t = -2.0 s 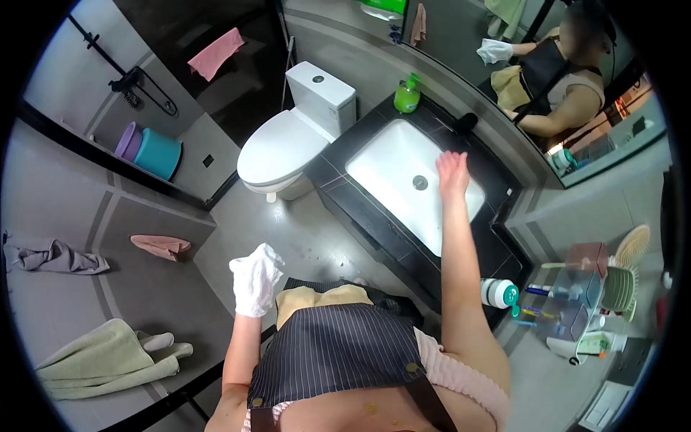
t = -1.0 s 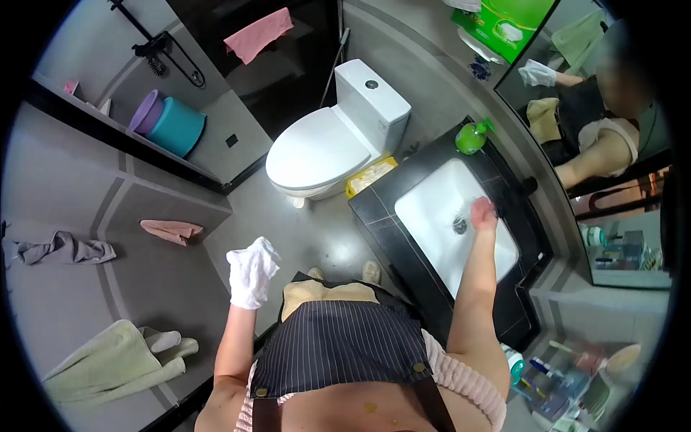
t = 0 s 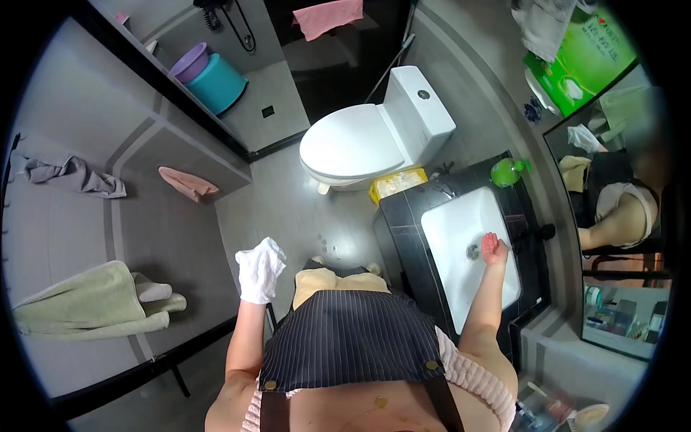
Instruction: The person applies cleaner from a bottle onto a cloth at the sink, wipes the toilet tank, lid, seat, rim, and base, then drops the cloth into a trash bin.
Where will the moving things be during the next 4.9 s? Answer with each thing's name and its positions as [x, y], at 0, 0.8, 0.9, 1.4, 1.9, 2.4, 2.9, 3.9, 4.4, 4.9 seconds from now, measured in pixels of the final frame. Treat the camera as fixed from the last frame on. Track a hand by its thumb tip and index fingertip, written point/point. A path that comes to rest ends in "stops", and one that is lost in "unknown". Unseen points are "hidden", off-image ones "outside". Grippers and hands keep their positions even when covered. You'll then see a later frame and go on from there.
white cleaning cloth: [260, 269] [261, 269] [258, 271] [294, 254] [290, 234] [470, 250] [452, 191] [294, 141] [347, 96] [395, 152]
white toilet lid: [349, 143] [349, 143] [349, 143] [349, 143] [349, 143] [349, 143] [349, 143] [350, 134] [376, 118] [372, 113]
left hand: [269, 263]/[271, 265] [269, 261]/[270, 263] [265, 262]/[266, 266] [307, 251]/[306, 250] [305, 231]/[306, 231] [480, 256]/[479, 255] [471, 202]/[478, 198] [297, 124]/[309, 125] [359, 81]/[357, 86] [404, 148]/[398, 141]
right hand: [499, 236]/[493, 230] [388, 154]/[385, 157] [405, 158]/[402, 157] [532, 279]/[531, 277] [517, 252]/[511, 247] [500, 270]/[495, 266] [455, 285]/[455, 284] [425, 272]/[428, 270] [523, 250]/[541, 246] [426, 299]/[441, 295]

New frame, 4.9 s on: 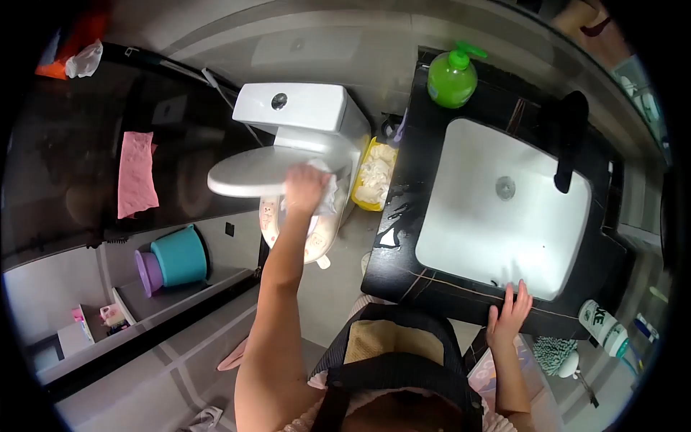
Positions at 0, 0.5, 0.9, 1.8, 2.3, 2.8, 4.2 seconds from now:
white cleaning cloth: [324, 189] [301, 192] [281, 194] [253, 264] [235, 288] [408, 331] [463, 300]
white cleaner bottle with teal cap: [604, 328] [604, 328] [604, 328] [604, 328] [604, 328] [604, 328] [571, 262]
white toilet lid: [270, 172] [272, 172] [282, 172] [283, 194] stops
left hand: [326, 176]/[313, 175] [334, 185]/[342, 168] [264, 200]/[268, 181] [250, 245]/[263, 235] [237, 261]/[253, 239] [444, 294]/[442, 286] [512, 273]/[529, 260]
right hand: [498, 305]/[510, 284] [491, 303]/[512, 283] [493, 305]/[512, 287] [489, 300]/[508, 287] [253, 336]/[252, 330] [366, 396]/[373, 393] [557, 284]/[548, 273]

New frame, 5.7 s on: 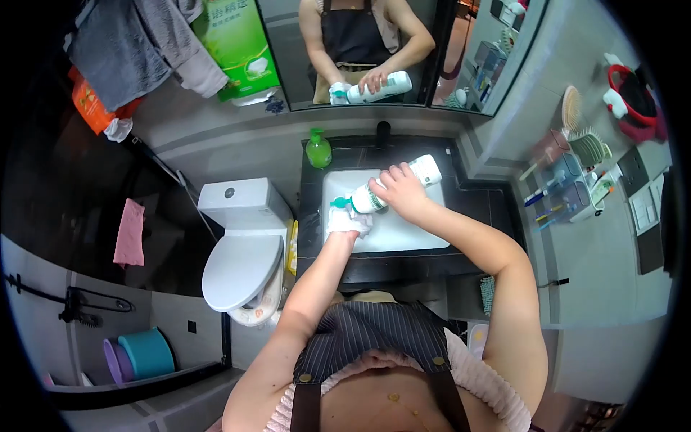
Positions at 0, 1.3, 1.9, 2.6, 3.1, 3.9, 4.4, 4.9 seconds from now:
white cleaner bottle with teal cap: [395, 185] [386, 194] [381, 190] [378, 187] [375, 193] [376, 199] [369, 211] [391, 226]
left hand: [348, 192]/[359, 186] [367, 215]/[365, 209] [367, 216]/[367, 206] [361, 206]/[363, 202] [364, 217]/[364, 209] [340, 195]/[354, 192] [339, 197]/[350, 194] [344, 203]/[355, 200]
right hand: [385, 196]/[373, 185] [380, 197]/[368, 191] [378, 200]/[365, 192] [374, 196]/[363, 188] [375, 200]/[365, 194] [374, 205]/[362, 195] [380, 221]/[373, 198] [383, 239]/[403, 212]

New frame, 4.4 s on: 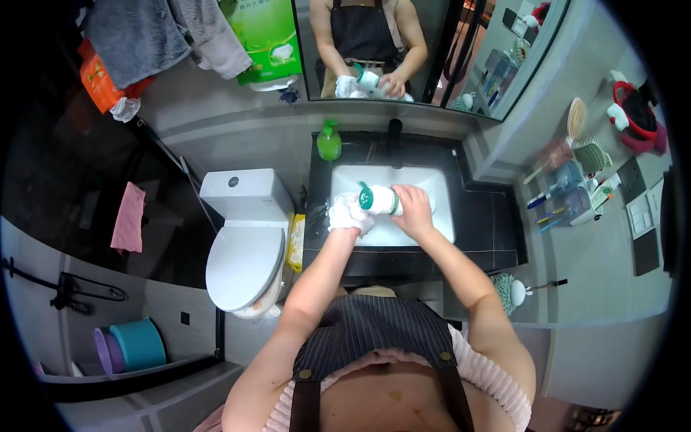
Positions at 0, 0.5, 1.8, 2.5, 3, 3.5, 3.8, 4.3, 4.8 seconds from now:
white cleaning cloth: [348, 214] [351, 215] [348, 220] [354, 217] [344, 213] [348, 205] [352, 203] [338, 224] [261, 301]
white cleaner bottle with teal cap: [391, 201] [403, 218] [400, 193] [397, 200] [395, 197] [475, 197] [483, 205] [489, 205] [489, 205]
left hand: [352, 189]/[363, 186] [357, 195]/[367, 193] [368, 198]/[378, 196] [354, 188]/[368, 188] [341, 195]/[346, 202] [369, 196]/[368, 185] [375, 197]/[371, 194] [358, 208]/[353, 203] [246, 297]/[245, 292]
right hand: [393, 214]/[389, 191] [393, 232]/[414, 207] [395, 198]/[380, 190] [401, 210]/[388, 190] [390, 214]/[408, 186] [464, 200]/[487, 186] [472, 205]/[495, 197] [344, 238]/[339, 229] [268, 283]/[252, 282]

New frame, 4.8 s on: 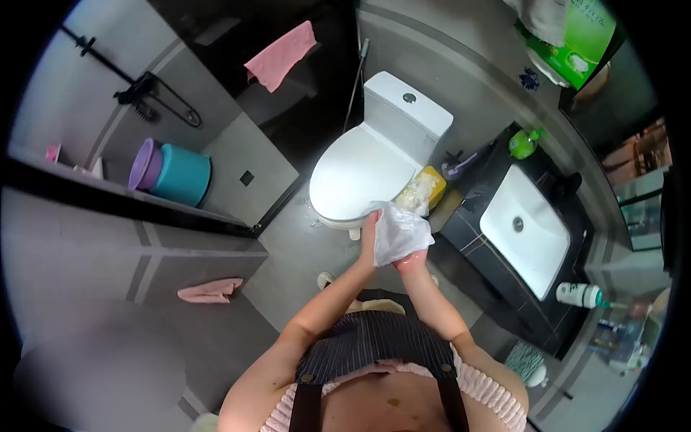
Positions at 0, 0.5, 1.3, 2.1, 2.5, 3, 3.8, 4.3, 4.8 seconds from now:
white cleaning cloth: [399, 232] [395, 200] [359, 160] [360, 193] [348, 189] [356, 191] [353, 137] [333, 185] [401, 184]
left hand: [391, 218]/[389, 212] [320, 208]/[315, 202] [314, 204]/[314, 199] stops
right hand: [420, 220]/[402, 207] [410, 187]/[399, 183] [343, 166]/[350, 153] [351, 202]/[350, 189] [342, 190]/[341, 183] [358, 202]/[357, 195] [347, 145]/[351, 135] [324, 199]/[325, 184] [391, 189]/[403, 182]

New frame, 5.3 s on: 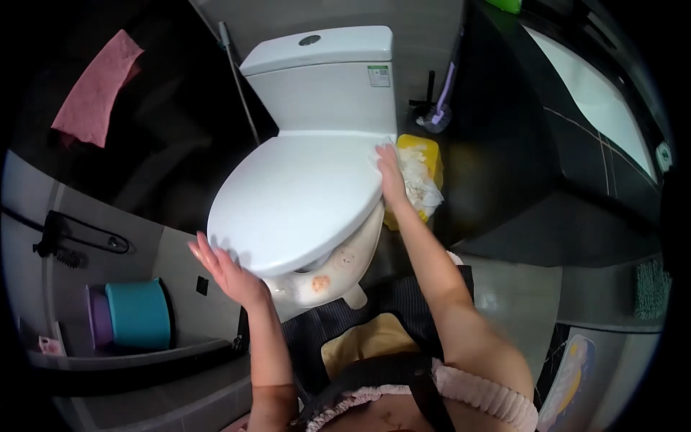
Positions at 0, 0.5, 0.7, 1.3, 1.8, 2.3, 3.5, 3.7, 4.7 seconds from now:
white cleaning cloth: [384, 150] [249, 147] [298, 175] [236, 167] [381, 137] [225, 186] [217, 236] [236, 188] [280, 144]
white toilet lid: [295, 201] [310, 156] [298, 166] [310, 162] [303, 173] [282, 177] [262, 234] [267, 239] [294, 221]
left hand: [215, 253]/[201, 238] [187, 158]/[200, 140] [187, 177]/[200, 156] [161, 174]/[189, 143] [181, 188]/[197, 161] [135, 237]/[154, 177] [214, 284]/[212, 271] [248, 274]/[230, 272] [263, 274]/[245, 266]
right hand: [376, 163]/[376, 147] [231, 201]/[225, 165] [295, 213]/[288, 183] [217, 205]/[216, 183] [384, 144]/[375, 138] [202, 226]/[201, 212] [232, 262]/[237, 256] [241, 216]/[244, 212] [265, 165]/[270, 143]

